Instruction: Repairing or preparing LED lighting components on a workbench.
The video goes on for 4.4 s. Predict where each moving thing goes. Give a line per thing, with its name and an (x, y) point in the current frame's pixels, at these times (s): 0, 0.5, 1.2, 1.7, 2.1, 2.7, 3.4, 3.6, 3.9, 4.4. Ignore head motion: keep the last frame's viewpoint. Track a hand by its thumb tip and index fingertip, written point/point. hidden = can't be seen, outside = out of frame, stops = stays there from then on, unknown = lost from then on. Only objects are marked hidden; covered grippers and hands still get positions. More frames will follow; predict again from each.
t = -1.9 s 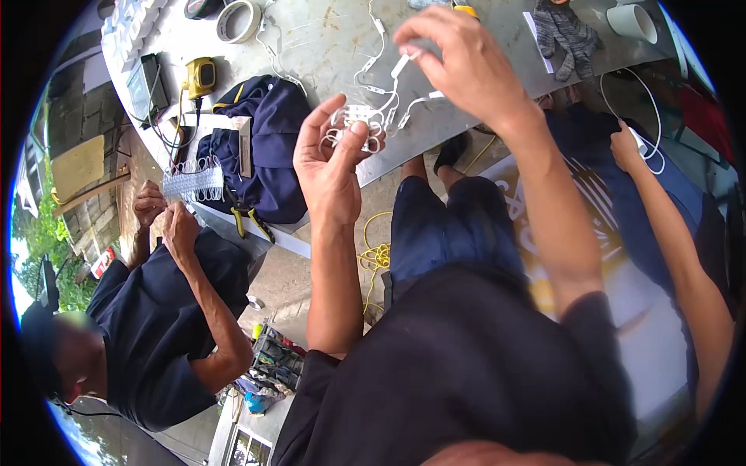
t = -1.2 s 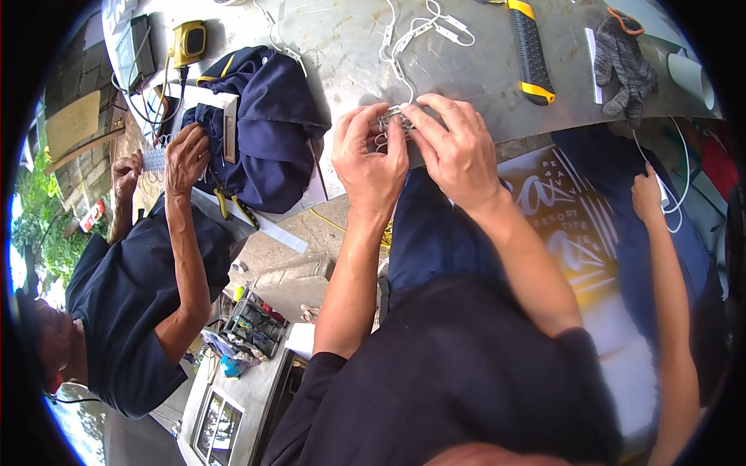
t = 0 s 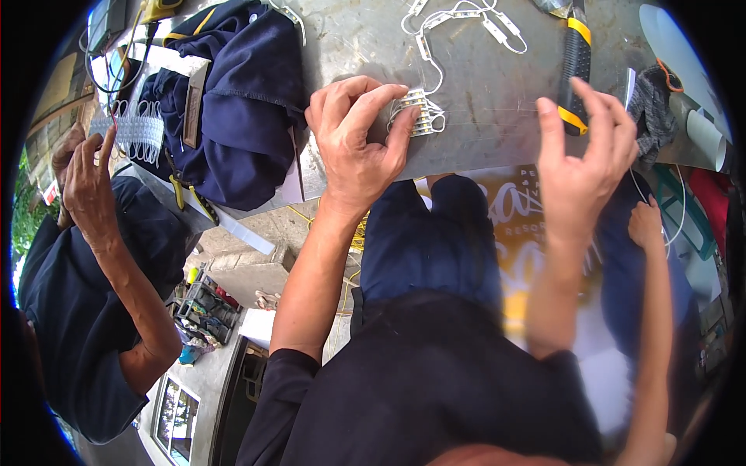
yellow and black utility knife: (575, 70) (602, 125) (504, 129) (481, 121) (478, 116) (475, 114) (472, 122) (473, 119) (485, 117) (491, 118)
left hand: (411, 110)/(406, 95) (413, 115)/(410, 92) (413, 119)/(410, 92) (404, 123)/(410, 92) (403, 123)/(410, 92) (403, 123)/(411, 91) (404, 123)/(412, 93) (401, 120)/(405, 92) (399, 118)/(408, 92) (400, 114)/(410, 91)
right hand: (540, 100)/(573, 82) (603, 169)/(604, 143) (544, 152)/(509, 105) (539, 144)/(476, 110) (540, 137)/(476, 104) (528, 134)/(473, 96) (541, 152)/(471, 114) (536, 142)/(470, 105) (536, 139)/(483, 99) (541, 139)/(488, 101)

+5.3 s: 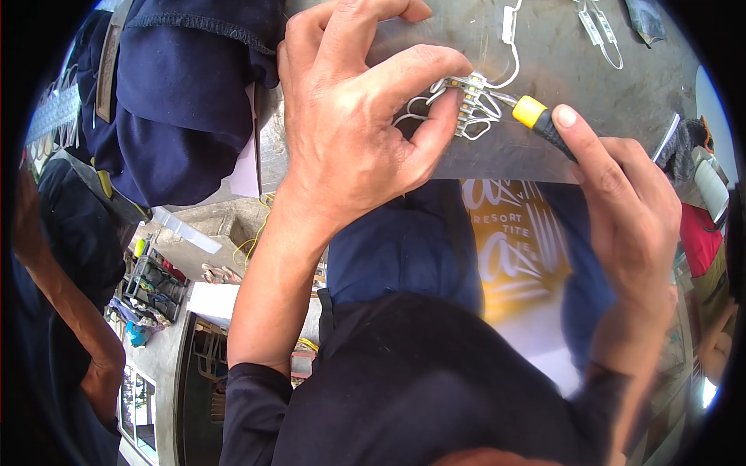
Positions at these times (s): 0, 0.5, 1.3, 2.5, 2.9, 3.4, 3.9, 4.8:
white LED module string with wired cluster: (470, 103) (469, 103) (468, 104) (457, 95) (440, 88) (482, 150) (487, 164) (479, 154)
yellow and black utility knife: (551, 128) (537, 121) (529, 124) (547, 129) (574, 182) (577, 197) (596, 218) (551, 192)
right hand: (589, 166)/(559, 113) (586, 159)/(547, 104) (586, 172)/(541, 119) (590, 170)/(561, 110) (587, 216)/(596, 159) (602, 229)/(601, 178) (607, 249)/(619, 198) (584, 231)/(571, 178)

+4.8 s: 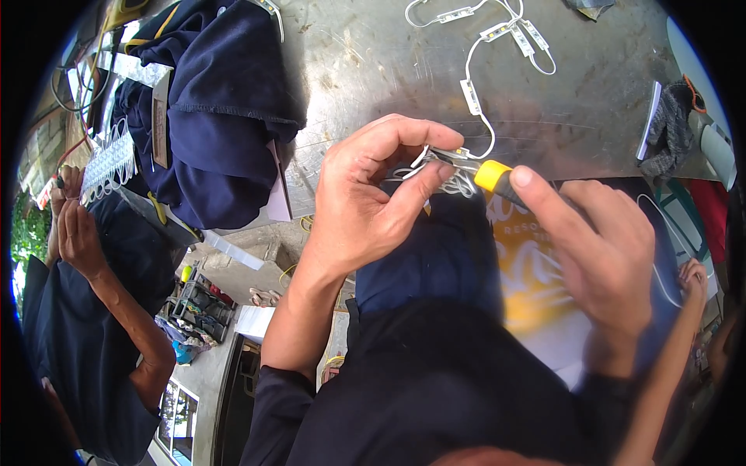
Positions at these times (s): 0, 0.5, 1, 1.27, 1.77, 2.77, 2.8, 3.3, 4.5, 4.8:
white LED module string with wired cluster: (449, 170) (438, 144) (424, 144) (426, 146) (436, 138) (442, 124) stops
yellow and black utility knife: (516, 191) (490, 155) (489, 157) (493, 156) (475, 143) (471, 123) stops
left hand: (442, 172)/(445, 136) (423, 140)/(441, 120) (401, 132)/(423, 114) (401, 132)/(422, 111) (408, 130)/(424, 115) (423, 117)/(432, 102) stops
right hand: (562, 222)/(524, 175) (539, 191)/(493, 143) (519, 194)/(469, 134) (515, 198)/(468, 140) (531, 188)/(469, 130) (524, 156)/(469, 111) stops

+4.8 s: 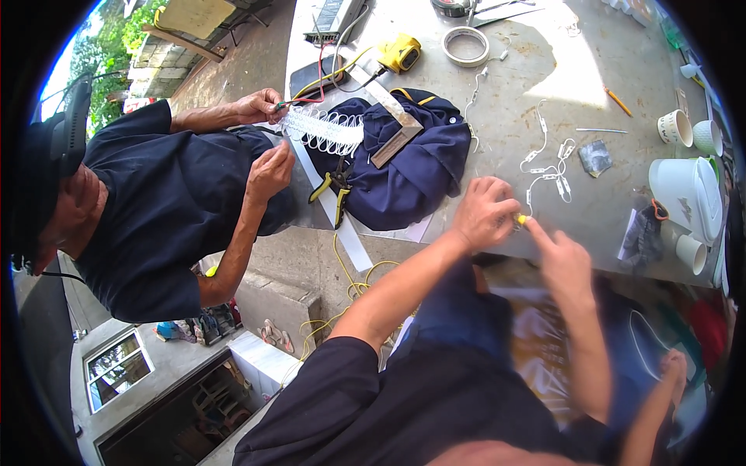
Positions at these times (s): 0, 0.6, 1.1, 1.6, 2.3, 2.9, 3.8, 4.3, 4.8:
yellow and black utility knife: (530, 225) (531, 227) (526, 226) (530, 234) (531, 233) (530, 232) (537, 242) (542, 248) (567, 266)
right hand: (552, 248)/(531, 218) (552, 250)/(530, 218) (541, 254)/(527, 219) (551, 257)/(531, 225) (545, 257)/(529, 221) (552, 261)/(530, 220) (559, 273)/(538, 232) (562, 279)/(544, 236) (558, 275)/(572, 256)

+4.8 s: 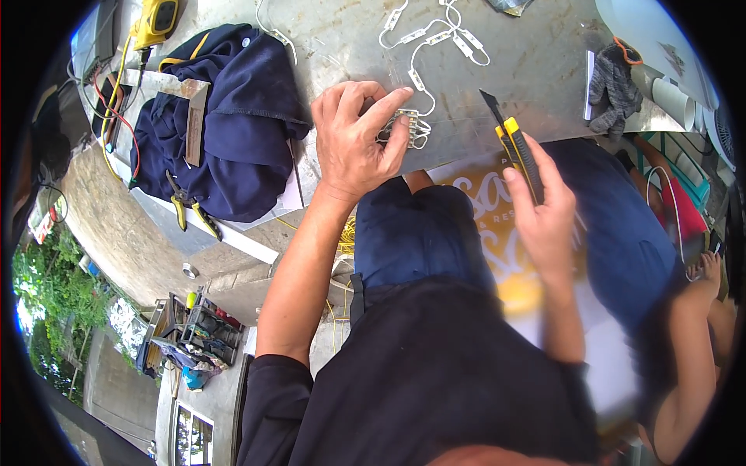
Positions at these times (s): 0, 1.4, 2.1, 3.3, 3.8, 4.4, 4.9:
white LED module string with wired cluster: (409, 127) (411, 130) (461, 154) (447, 78) (428, 138) (460, 94) (447, 86)
yellow and black utility knife: (518, 154) (478, 103) hidden (593, 73) (542, 60) (542, 88) (499, 81)
left hand: (400, 121)/(410, 94) (409, 99)/(374, 69) (424, 146)/(392, 142) (412, 134)/(360, 102) (418, 165)/(358, 103) (465, 107)/(460, 90) (437, 113)/(426, 75)
right hand: (509, 170)/(520, 136) (438, 129)/(451, 116) unknown

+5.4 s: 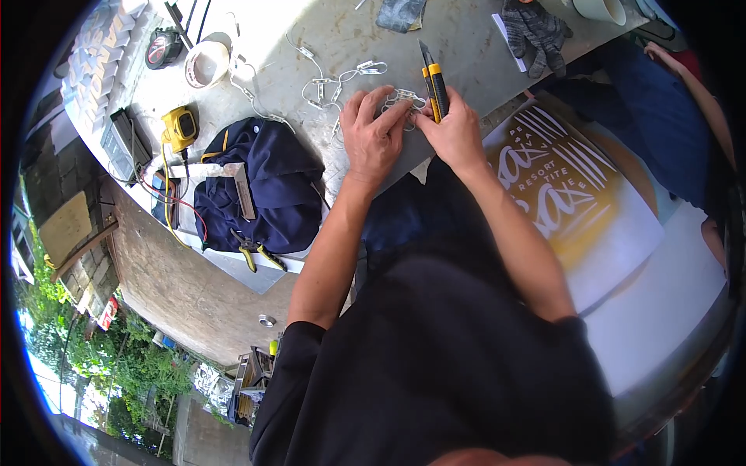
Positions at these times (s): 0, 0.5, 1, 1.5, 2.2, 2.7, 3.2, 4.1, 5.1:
yellow and black utility knife: (436, 90) (438, 87) (479, 109) (462, 142) (438, 128) (434, 125) (433, 128) (445, 135) (444, 135)
left hand: (403, 113)/(407, 100) (396, 116)/(399, 102) (400, 114)/(404, 100) (397, 120)/(402, 100) (390, 121)/(404, 99) (391, 122)/(405, 100) (390, 122)/(406, 102) (394, 119)/(415, 100) (402, 118)/(414, 111)
right hand: (415, 113)/(431, 103) (420, 106)/(435, 93) (449, 125)/(468, 128) (480, 160)/(457, 127) (473, 147)/(433, 122) (475, 145)/(431, 119) (471, 150)/(429, 121) (477, 158)/(437, 125) (479, 160)/(436, 125)

